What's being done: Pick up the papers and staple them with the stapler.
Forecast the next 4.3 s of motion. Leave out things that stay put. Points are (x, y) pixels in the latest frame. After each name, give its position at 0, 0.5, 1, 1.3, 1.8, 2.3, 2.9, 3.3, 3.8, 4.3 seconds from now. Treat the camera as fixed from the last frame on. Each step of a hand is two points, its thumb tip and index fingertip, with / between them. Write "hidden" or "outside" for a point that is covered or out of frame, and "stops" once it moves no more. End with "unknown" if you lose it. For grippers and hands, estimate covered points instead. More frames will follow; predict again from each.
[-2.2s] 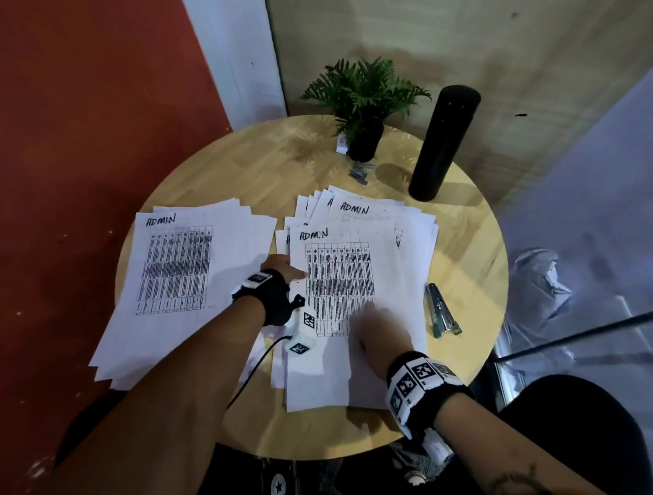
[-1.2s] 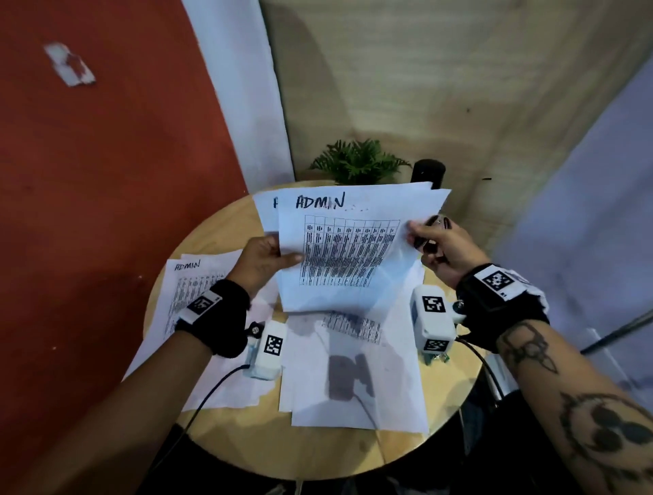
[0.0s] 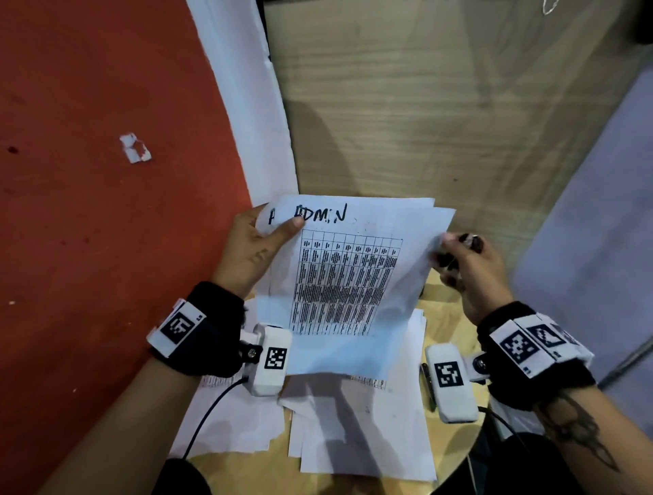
ADMIN paper set (first): (345, 288) (333, 290) (337, 297) (338, 305) (337, 307) (346, 309) (336, 297) (330, 289) (339, 313) (329, 299)
small black stapler / staple remover: (461, 251) (343, 225) (341, 213) (341, 218) (337, 222) (342, 218) (355, 218) (355, 210) (331, 245) (365, 255)
left hand: (302, 216)/(305, 215) (317, 218)/(312, 235) (324, 215)/(328, 196) (328, 218)/(331, 201) (322, 216)/(327, 213) (321, 222)/(330, 207) (326, 223)/(329, 211) (325, 216)/(326, 206) (329, 222)/(320, 224) (300, 209)/(305, 206)
right hand: (443, 235)/(453, 239) (326, 248)/(333, 203) (321, 240)/(329, 191) (319, 242)/(328, 200) (315, 234)/(327, 206) (316, 232)/(327, 201) (322, 218)/(339, 237) (319, 212)/(329, 222) (316, 237)/(323, 236) (351, 253)/(351, 249)

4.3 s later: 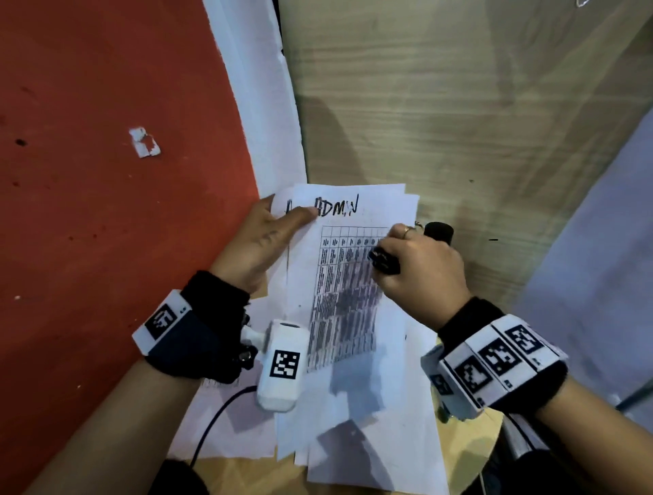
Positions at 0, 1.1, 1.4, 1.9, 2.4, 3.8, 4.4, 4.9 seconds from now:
ADMIN paper set (first): (345, 306) (334, 285) (346, 283) (351, 293) (331, 305) (327, 319) (343, 316) (350, 322)
small black stapler / staple remover: (384, 260) (369, 214) (374, 216) (428, 190) (366, 219) (348, 223) (366, 218) (383, 200)
left hand: (316, 209)/(321, 207) (338, 217)/(318, 190) (352, 210)/(335, 210) (332, 208)/(325, 208) (332, 213)/(328, 176) (338, 221)/(335, 182) (336, 227)/(334, 186) (324, 217)/(322, 185)
right hand: (369, 258)/(368, 254) (342, 208)/(354, 203) (340, 211)/(357, 205) (383, 170)/(391, 178) (329, 251)/(340, 190) (332, 239)/(331, 205) (331, 237)/(341, 195) (342, 222)/(359, 181)

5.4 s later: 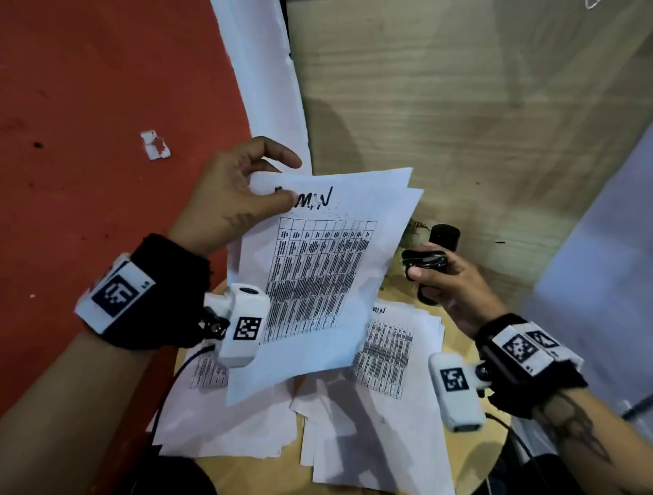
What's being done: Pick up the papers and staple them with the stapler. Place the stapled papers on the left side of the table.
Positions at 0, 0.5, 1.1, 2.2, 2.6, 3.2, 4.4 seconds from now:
ADMIN paper set (first): (316, 281) (314, 267) (237, 346) (220, 382) stops
ADMIN paper set (second): (375, 383) (375, 383) (375, 383) (376, 361) (377, 357) (379, 357) (375, 289)
small black stapler / staple remover: (424, 261) (391, 241) (393, 334) (397, 386) (397, 386) (397, 385) (457, 247)
left hand: (301, 197)/(299, 164) (263, 192)/(229, 153) (214, 322)/(205, 314) (345, 338)/(327, 326) (333, 333)/(328, 329) (341, 347)/(333, 341) (312, 225)/(312, 217)
right hand: (410, 275)/(408, 245) (388, 258)/(376, 234) (375, 340)/(385, 333) (380, 392)/(389, 385) (380, 392)/(388, 383) (384, 393)/(391, 381) (461, 266)/(443, 234)

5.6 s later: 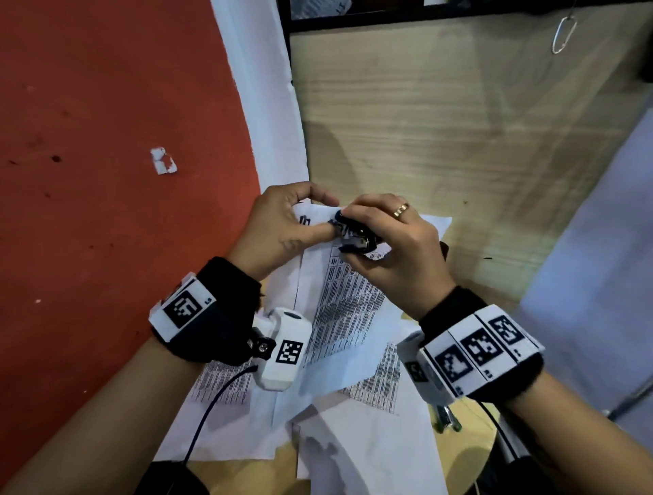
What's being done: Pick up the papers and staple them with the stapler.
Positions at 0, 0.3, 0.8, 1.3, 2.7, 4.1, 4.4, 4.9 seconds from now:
ADMIN paper set (second): (345, 311) (348, 317) (341, 321) (344, 320) (310, 305) (342, 314) (344, 317) (339, 314)
left hand: (352, 228)/(341, 204) (348, 228)/(337, 203) (348, 226)/(338, 207) (344, 235)/(336, 206) (306, 227)/(303, 204) (347, 236)/(327, 241) (347, 244)/(331, 242) (336, 245)/(335, 241)
right hand: (347, 245)/(346, 211) (342, 245)/(339, 214) (342, 246)/(341, 218) (342, 239)/(346, 221) (337, 271)/(335, 234) (343, 248)/(336, 224) (342, 249)/(338, 227) (340, 241)/(342, 230)

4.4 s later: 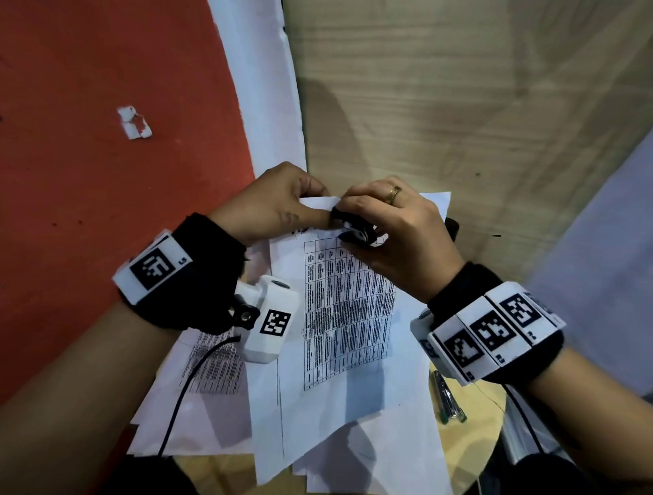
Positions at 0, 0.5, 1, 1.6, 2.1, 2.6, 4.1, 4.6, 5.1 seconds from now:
ADMIN paper set (second): (347, 318) (340, 312) (347, 312) (341, 323) (341, 317) (351, 329) (307, 276) (296, 269) (220, 355)
small black stapler / staple remover: (355, 227) (357, 227) (367, 218) (379, 219) (376, 214) (365, 236) hidden (394, 227) (397, 394)
left hand: (351, 229)/(331, 225) (337, 230)/(336, 224) (349, 230)/(334, 220) (355, 225)/(342, 226) (348, 219)/(338, 226) (359, 227)/(352, 243) (302, 200)/(303, 201) (259, 276)/(245, 261) (192, 338)/(180, 330)
right hand: (345, 234)/(339, 207) (342, 224)/(345, 211) (337, 237)/(349, 195) (328, 227)/(362, 210) (347, 215)/(353, 203) (343, 237)/(345, 213) (371, 240)/(389, 226) (359, 231)/(378, 228) (396, 393)/(382, 380)

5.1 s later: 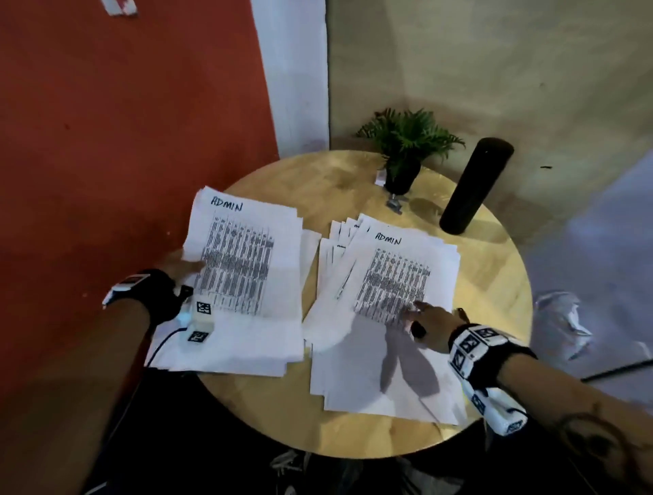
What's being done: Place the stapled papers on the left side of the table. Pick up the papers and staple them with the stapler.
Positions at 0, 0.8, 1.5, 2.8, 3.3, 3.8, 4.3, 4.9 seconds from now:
ADMIN paper set (second): (235, 281) (236, 299) stops
ADMIN paper set (third): (388, 311) (388, 311) (401, 300) (416, 246) (457, 231) (584, 298) (555, 281) hidden
small black stapler / staple remover: (417, 329) (413, 339) (411, 342) (485, 259) (524, 214) (603, 207) (586, 207) (508, 114)
left hand: (205, 262)/(191, 254) (340, 262)/(325, 259) (355, 275)/(333, 267) (347, 254)/(343, 245) (365, 219)/(348, 193) (386, 138)/(389, 104) (405, 135)/(407, 104) (453, 145)/(444, 106)
right hand: (417, 328)/(402, 315) (418, 336)/(420, 344) (419, 336)/(414, 338) (456, 251)/(460, 241) (493, 196)/(494, 183) (605, 202)/(545, 173) (549, 186)/(543, 175) (435, 133)/(463, 104)

